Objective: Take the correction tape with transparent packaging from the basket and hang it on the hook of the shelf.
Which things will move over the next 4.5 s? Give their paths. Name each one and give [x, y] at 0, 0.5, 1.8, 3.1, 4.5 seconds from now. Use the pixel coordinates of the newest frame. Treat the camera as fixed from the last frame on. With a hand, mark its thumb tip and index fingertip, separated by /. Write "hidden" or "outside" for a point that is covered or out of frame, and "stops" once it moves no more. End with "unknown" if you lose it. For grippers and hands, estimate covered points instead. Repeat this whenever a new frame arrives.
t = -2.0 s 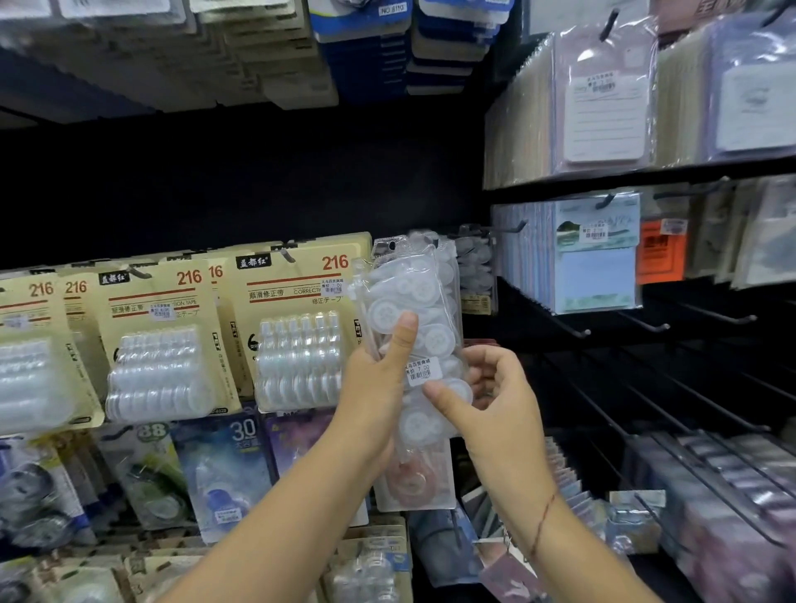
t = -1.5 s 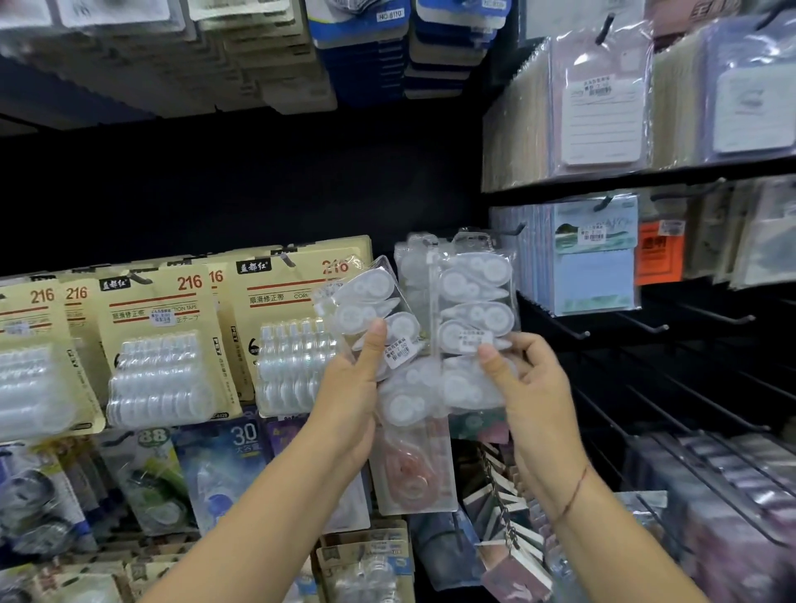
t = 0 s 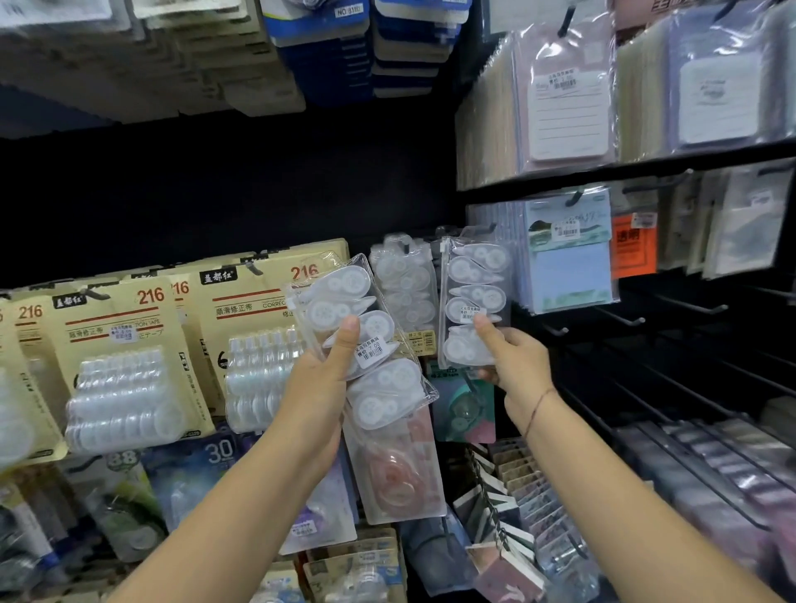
clear correction tape pack, white sticker: [474, 302] [456, 279] [453, 268] hidden hidden
clear correction tape pack, white sticker: [361, 344] [364, 325] [513, 310] [457, 278] hidden
left hand: [359, 317]/[377, 324] [361, 304]/[381, 314] [345, 255]/[307, 230] [317, 265]/[283, 251] outside
right hand: [475, 312]/[474, 338] [455, 282]/[463, 306] [530, 320]/[524, 337] [457, 286]/[463, 298] outside

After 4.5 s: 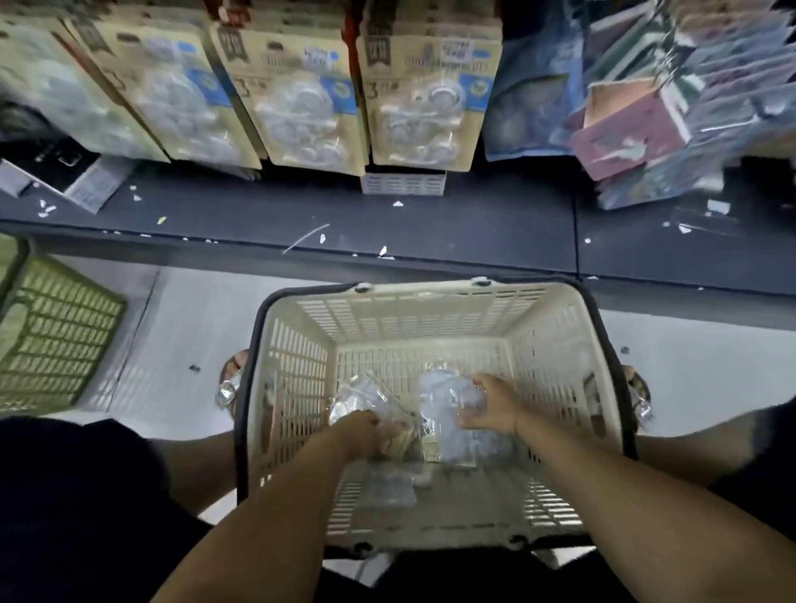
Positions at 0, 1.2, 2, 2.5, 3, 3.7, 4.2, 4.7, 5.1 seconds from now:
clear correction tape pack, white sticker: [463, 416] [475, 410] [523, 377] [539, 367] [528, 367] [531, 364] [524, 361] [523, 279] [584, 301]
clear correction tape pack, yellow label: [442, 404] [449, 380] [481, 352] [496, 334] [490, 343] [486, 341] [455, 328] [444, 252] [441, 259]
clear correction tape pack, yellow label: hidden [419, 451] [463, 460] [473, 462] [472, 473] [462, 465] [438, 406] [454, 342] [449, 343]
left hand: [395, 430]/[379, 436] [398, 484]/[393, 472] [461, 472]/[441, 430] [479, 468]/[456, 443] [491, 485]/[457, 464] [473, 473]/[458, 430] [443, 307]/[454, 320] [444, 209]/[466, 222] [452, 226]/[450, 227]
right hand: [453, 424]/[470, 380] [467, 411]/[469, 392] [522, 374]/[520, 365] [555, 364]/[526, 351] [548, 369]/[521, 360] [544, 362]/[517, 350] [544, 352]/[506, 330] [528, 227]/[562, 250] [557, 266]/[534, 258]

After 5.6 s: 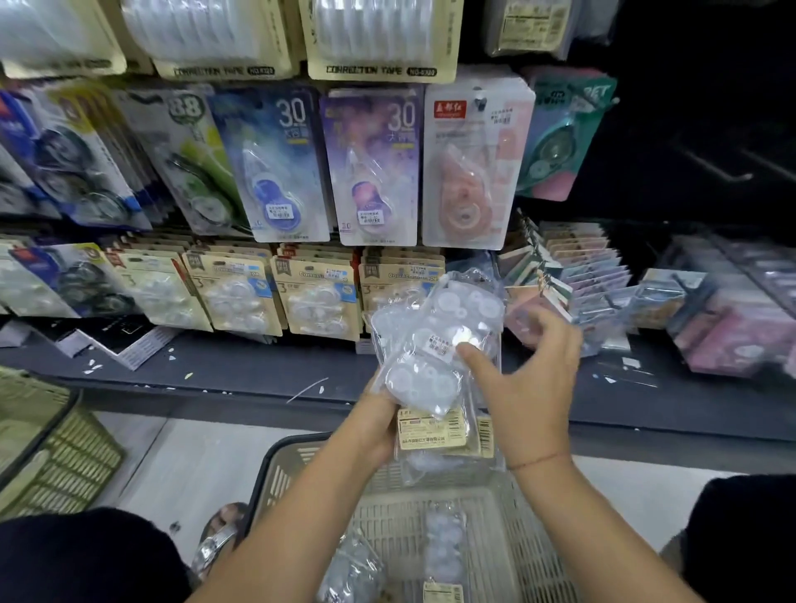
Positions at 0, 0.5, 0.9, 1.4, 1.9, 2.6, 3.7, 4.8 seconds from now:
clear correction tape pack, white sticker: [444, 342] [484, 361] [538, 245] outside outside outside outside outside
clear correction tape pack, yellow label: [417, 379] [419, 382] [447, 277] [474, 87] [473, 80] [492, 13] [547, 48] outside
clear correction tape pack, yellow label: [479, 429] [469, 446] [498, 353] [562, 91] [559, 86] [577, 14] [503, 21] [515, 58]
clear correction tape pack, white sticker: hidden hidden hidden hidden hidden hidden outside [481, 0]
left hand: [432, 375]/[443, 369] [432, 362]/[423, 357] [472, 260]/[462, 248] [507, 37]/[474, 40] [503, 27]/[478, 32] outside outside/[520, 12] outside/[514, 2]
right hand: [453, 342]/[513, 306] [485, 347]/[489, 347] [546, 238]/[548, 207] outside outside outside [547, 52]/[570, 41] outside

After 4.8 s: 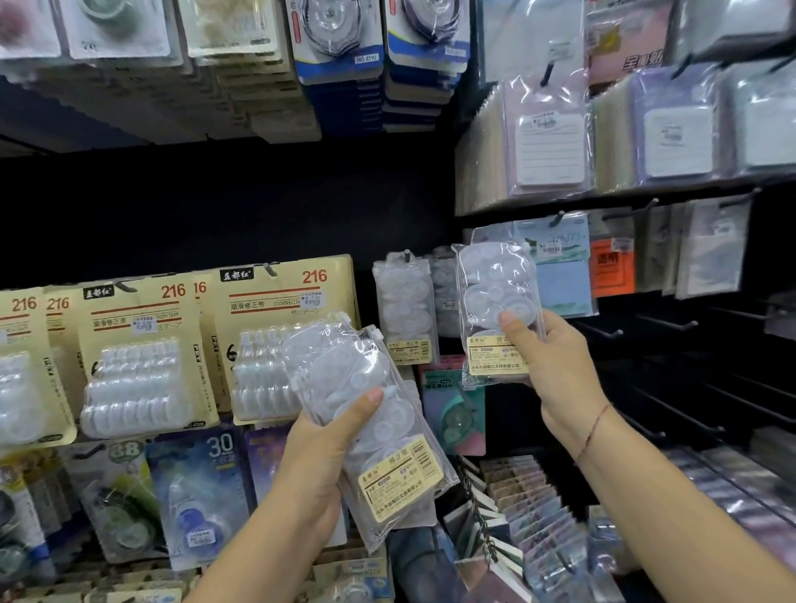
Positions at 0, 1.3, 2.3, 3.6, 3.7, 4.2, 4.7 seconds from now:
clear correction tape pack, yellow label: [499, 311] [458, 298] hidden hidden hidden hidden hidden
clear correction tape pack, yellow label: [373, 429] [380, 416] [471, 336] [458, 298] [459, 297] [448, 294] [448, 294]
clear correction tape pack, white sticker: [342, 398] [344, 371] [365, 442] [371, 426] [370, 424] [381, 439] [410, 408]
clear correction tape pack, yellow label: [317, 354] [330, 334] [319, 348] [332, 339] [331, 339] [344, 350] [332, 393]
left hand: [385, 402]/[372, 380] [391, 397]/[386, 373] [367, 398]/[363, 382] [377, 389]/[376, 371] [377, 390]/[374, 371] [396, 405]/[387, 390] [361, 378]/[362, 378]
right hand: [500, 309]/[496, 315] [454, 308]/[466, 326] [478, 341]/[481, 343] [460, 298]/[464, 322] [460, 307]/[474, 326] [409, 429]/[415, 425] [410, 413]/[422, 411]

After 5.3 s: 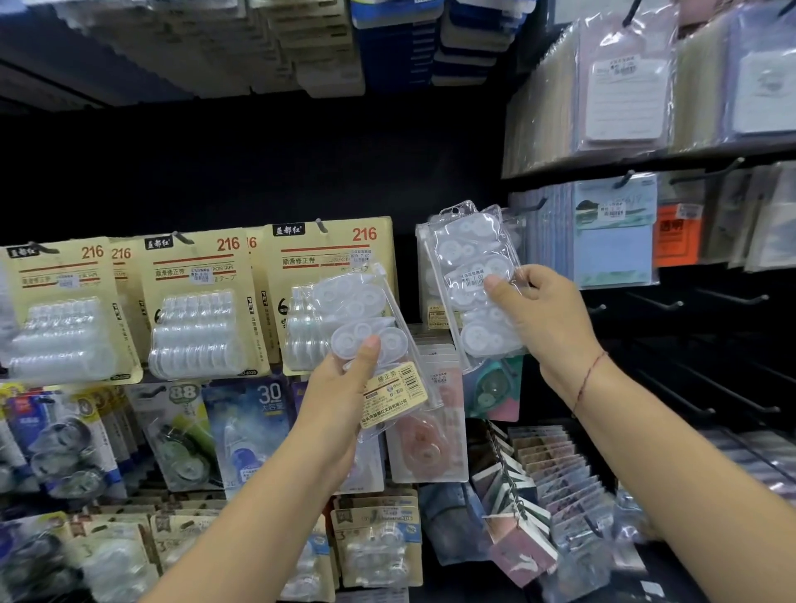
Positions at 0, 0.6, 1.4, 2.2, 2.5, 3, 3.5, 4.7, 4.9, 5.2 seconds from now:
clear correction tape pack, white sticker: [476, 286] [449, 277] [449, 273] [453, 284] [454, 284] [453, 284] [453, 282] [450, 274] stops
clear correction tape pack, yellow label: [371, 344] [385, 346] [529, 281] [549, 288] [557, 280] [552, 281] [527, 278] [502, 270] stops
left hand: [379, 333]/[383, 339] [393, 336]/[400, 330] [476, 240]/[461, 238] [479, 226]/[468, 205] [478, 227]/[467, 205] [479, 229]/[467, 204] [480, 230]/[468, 205] outside outside outside
right hand: [485, 268]/[497, 289] [453, 277]/[461, 309] [536, 288]/[528, 299] [561, 288]/[546, 304] [570, 275]/[553, 293] [565, 278]/[548, 292] [534, 290]/[523, 310] [491, 423]/[514, 370] [499, 517]/[513, 469] outside

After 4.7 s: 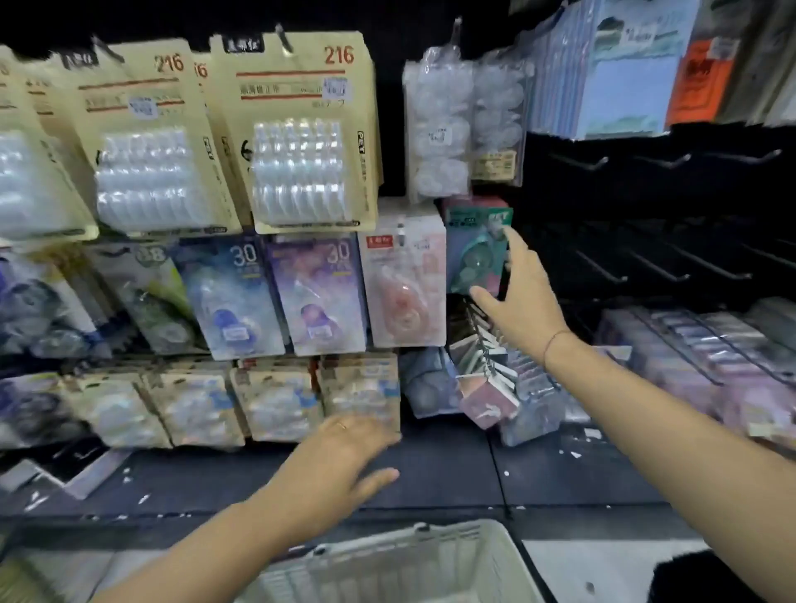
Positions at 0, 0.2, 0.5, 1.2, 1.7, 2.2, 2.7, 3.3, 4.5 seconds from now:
clear correction tape pack, yellow label: hidden outside outside outside outside outside [448, 601] [478, 468] [573, 86]
clear correction tape pack, yellow label: hidden outside outside outside outside outside outside [358, 537] [391, 212]
left hand: [402, 471]/[396, 456] outside/[387, 600] outside outside outside outside outside/[359, 585] [367, 393]/[398, 408] [404, 196]/[398, 196]
right hand: [472, 286]/[500, 235] [472, 369]/[489, 329] [422, 542]/[434, 516] outside outside outside [460, 589]/[461, 585] [493, 418]/[483, 436] [580, 67]/[581, 104]

